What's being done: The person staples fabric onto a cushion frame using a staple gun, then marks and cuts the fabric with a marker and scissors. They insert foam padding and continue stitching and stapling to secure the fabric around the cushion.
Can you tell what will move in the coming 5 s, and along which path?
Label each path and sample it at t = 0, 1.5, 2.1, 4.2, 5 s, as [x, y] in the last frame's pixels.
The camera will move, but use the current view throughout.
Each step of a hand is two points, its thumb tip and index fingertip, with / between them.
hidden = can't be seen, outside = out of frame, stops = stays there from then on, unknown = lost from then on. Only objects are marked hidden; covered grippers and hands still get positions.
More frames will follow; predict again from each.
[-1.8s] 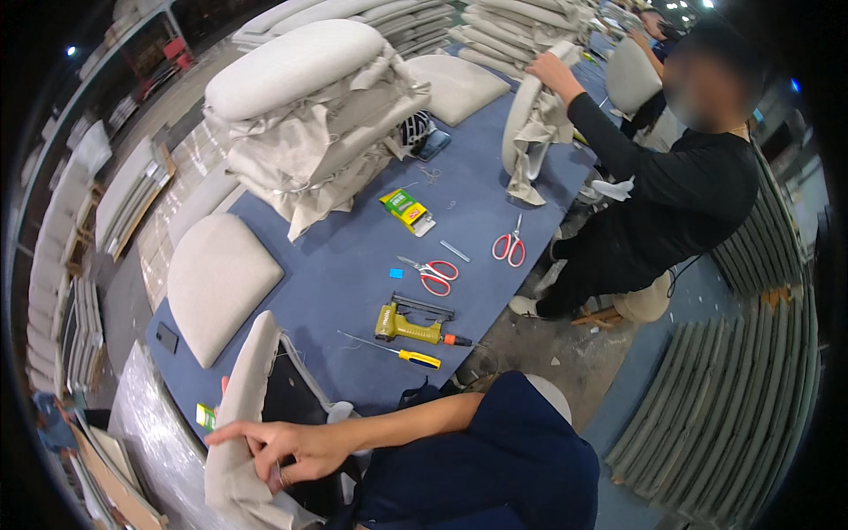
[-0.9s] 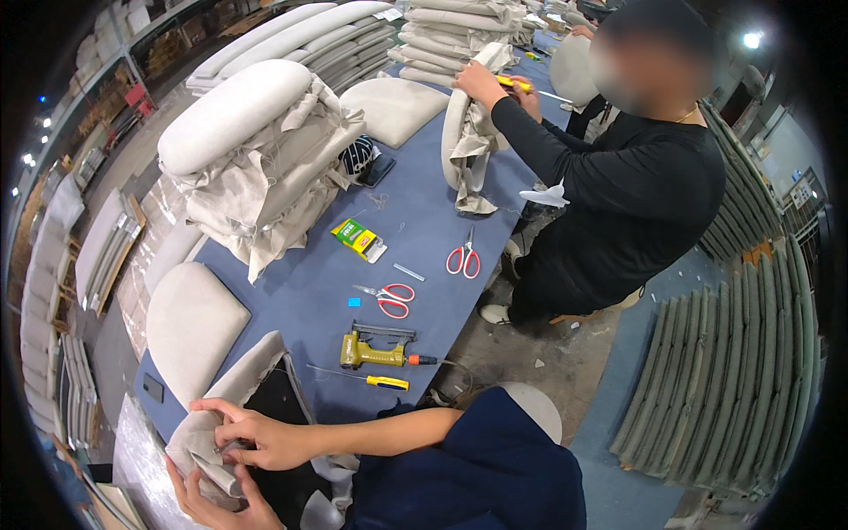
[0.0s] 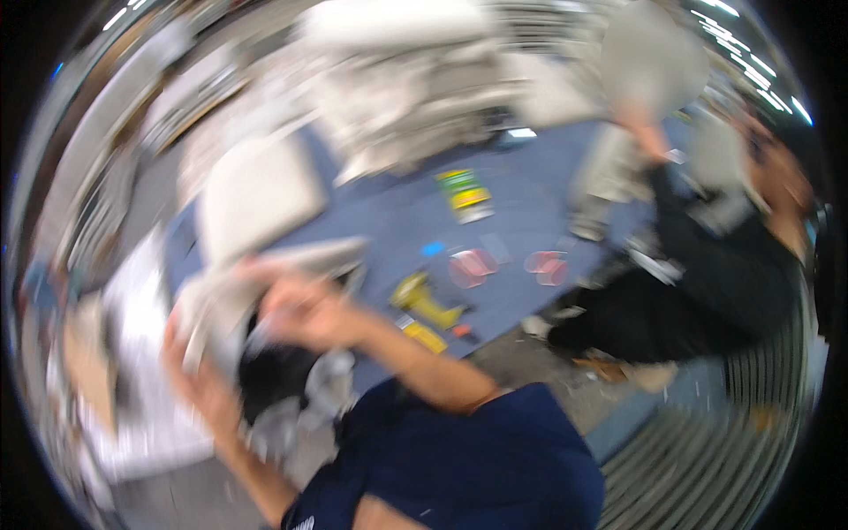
beige cushion with loose fabric and black underside: [265, 331] [244, 342] [239, 348] [254, 359] [244, 355]
thin metal stuffing rod: hidden [279, 303] [266, 307] hidden [300, 378]
left hand: [197, 347]/[177, 317] [196, 281]/[190, 272] [201, 287]/[202, 294] [244, 357]/[262, 285] [212, 373]/[236, 307]
right hand: [270, 327]/[273, 323] [282, 323]/[281, 311] [281, 331]/[283, 332] [301, 386]/[284, 364] [332, 404]/[325, 389]

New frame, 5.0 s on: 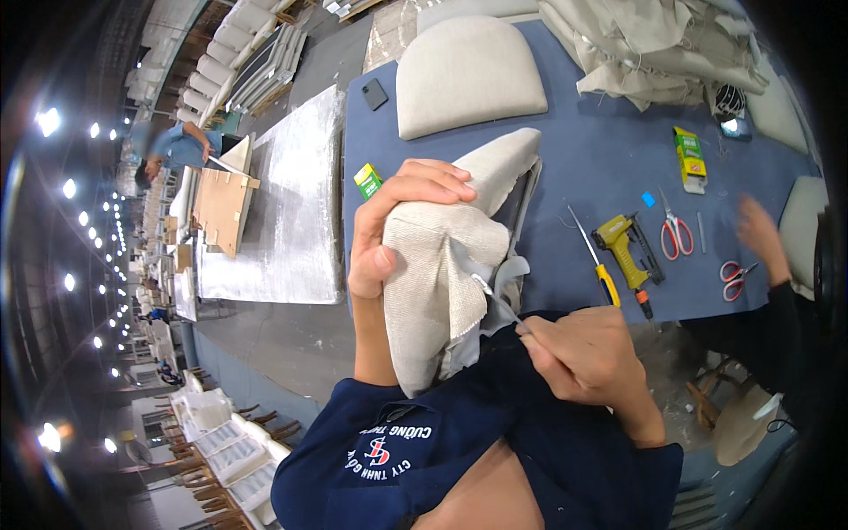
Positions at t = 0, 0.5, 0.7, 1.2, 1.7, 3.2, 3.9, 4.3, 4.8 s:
beige cushion with loose fabric and black underside: [448, 258] [456, 260] [450, 266] [454, 287] [456, 293] [461, 309] [469, 310] [511, 256] [527, 243]
left hand: [398, 271]/[454, 196] [411, 256]/[464, 185] [409, 213]/[487, 185] [449, 197]/[527, 191] [458, 186]/[532, 188] [476, 206]/[543, 206] [488, 232]/[543, 205] [443, 241]/[501, 207] [482, 233]/[516, 202]
right hand: [522, 343]/[524, 325] [508, 326]/[511, 310] [517, 323]/[517, 305] [536, 311]/[547, 318] [550, 311]/[560, 323] [571, 321]/[579, 327] [565, 321]/[574, 334] [514, 335]/[522, 332] [510, 319]/[526, 315]

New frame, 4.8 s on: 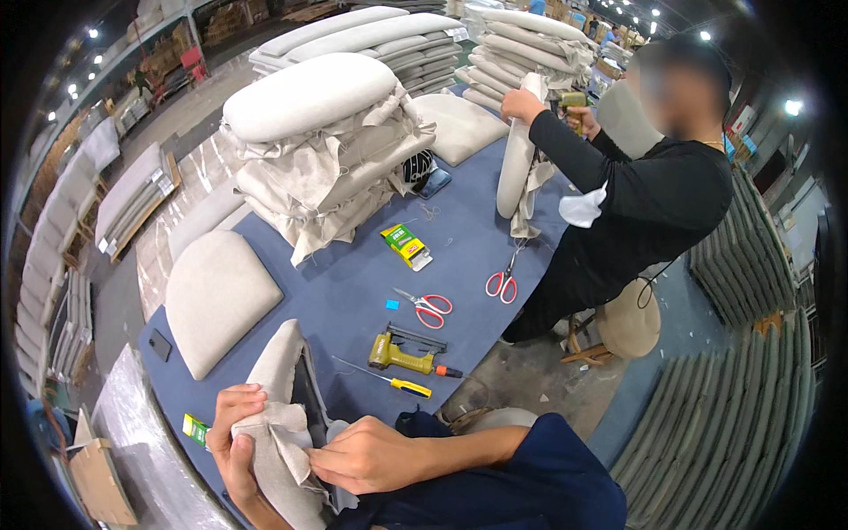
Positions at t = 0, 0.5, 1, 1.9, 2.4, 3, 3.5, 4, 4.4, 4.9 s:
beige cushion with loose fabric and black underside: [281, 427] [283, 421] [283, 426] [292, 464] [290, 456] [285, 450] [285, 442] [297, 442] [306, 447] [301, 464]
thin metal stuffing rod: hidden hidden hidden hidden hidden hidden [354, 378] [243, 336] [183, 338] [216, 301]
left hand: [249, 439]/[262, 406] [243, 436]/[260, 407] [242, 442]/[258, 411] [247, 417]/[277, 392] [240, 404]/[276, 384] [257, 415]/[273, 387] [251, 435]/[258, 395] [276, 491]/[274, 436] [281, 487]/[294, 430] [205, 395]/[187, 360]
right hand: [317, 472]/[323, 464] [323, 473]/[312, 457] [326, 478]/[309, 459] [350, 452]/[342, 447] [337, 444]/[336, 445] [331, 452]/[349, 457] [380, 409]/[378, 405] [267, 349]/[267, 355] [204, 366]/[206, 363] [226, 335]/[223, 330]

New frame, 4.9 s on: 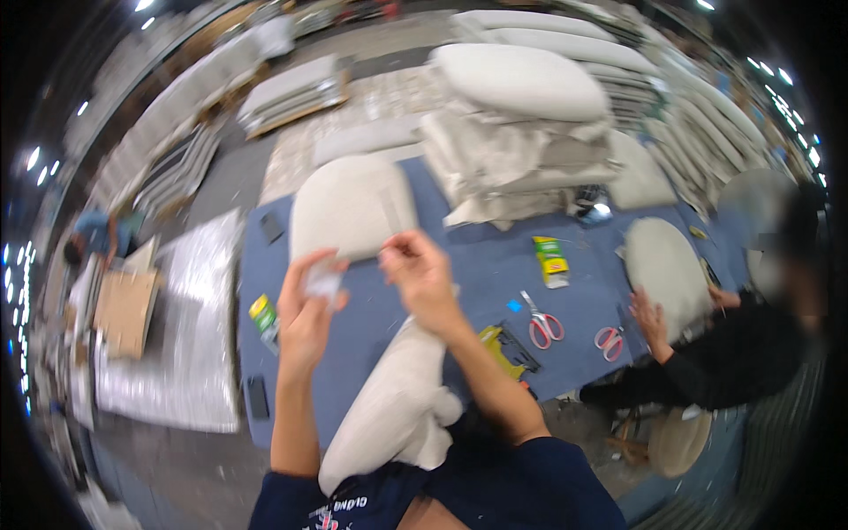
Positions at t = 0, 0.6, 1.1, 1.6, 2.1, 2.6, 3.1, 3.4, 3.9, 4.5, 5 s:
beige cushion with loose fabric and black underside: [395, 404] [395, 404] [395, 404] [395, 404] [395, 404] [333, 383] [347, 396] [351, 392] [363, 393] [318, 379] [319, 388]
thin metal stuffing rod: [391, 219] [417, 228] [391, 231] [396, 248] [388, 238] [312, 227] [316, 238] [327, 235] [338, 229] [333, 256] [301, 325]
white fiber padding tuft: [323, 280] [367, 274] [366, 279] [372, 277] [372, 265] [321, 251] [330, 260] [336, 262] [347, 256] [335, 282] [314, 326]
left hand: [331, 296]/[329, 255] [366, 294]/[349, 256] [359, 286]/[362, 278] [366, 283]/[369, 279] [259, 334]/[262, 319] [298, 326]/[312, 291] [331, 340]/[344, 305] [335, 388]/[349, 315] [355, 358]/[358, 308] [298, 346]/[280, 347] [281, 342]/[275, 337]
right hand: [384, 253]/[382, 248] [375, 272]/[377, 255] [372, 271]/[372, 267] [372, 272]/[370, 268] [372, 266]/[370, 263] [313, 253]/[318, 260] [323, 264]/[329, 269] [330, 264]/[333, 267] [342, 250]/[343, 250] [324, 288]/[315, 281] [299, 337]/[307, 315]

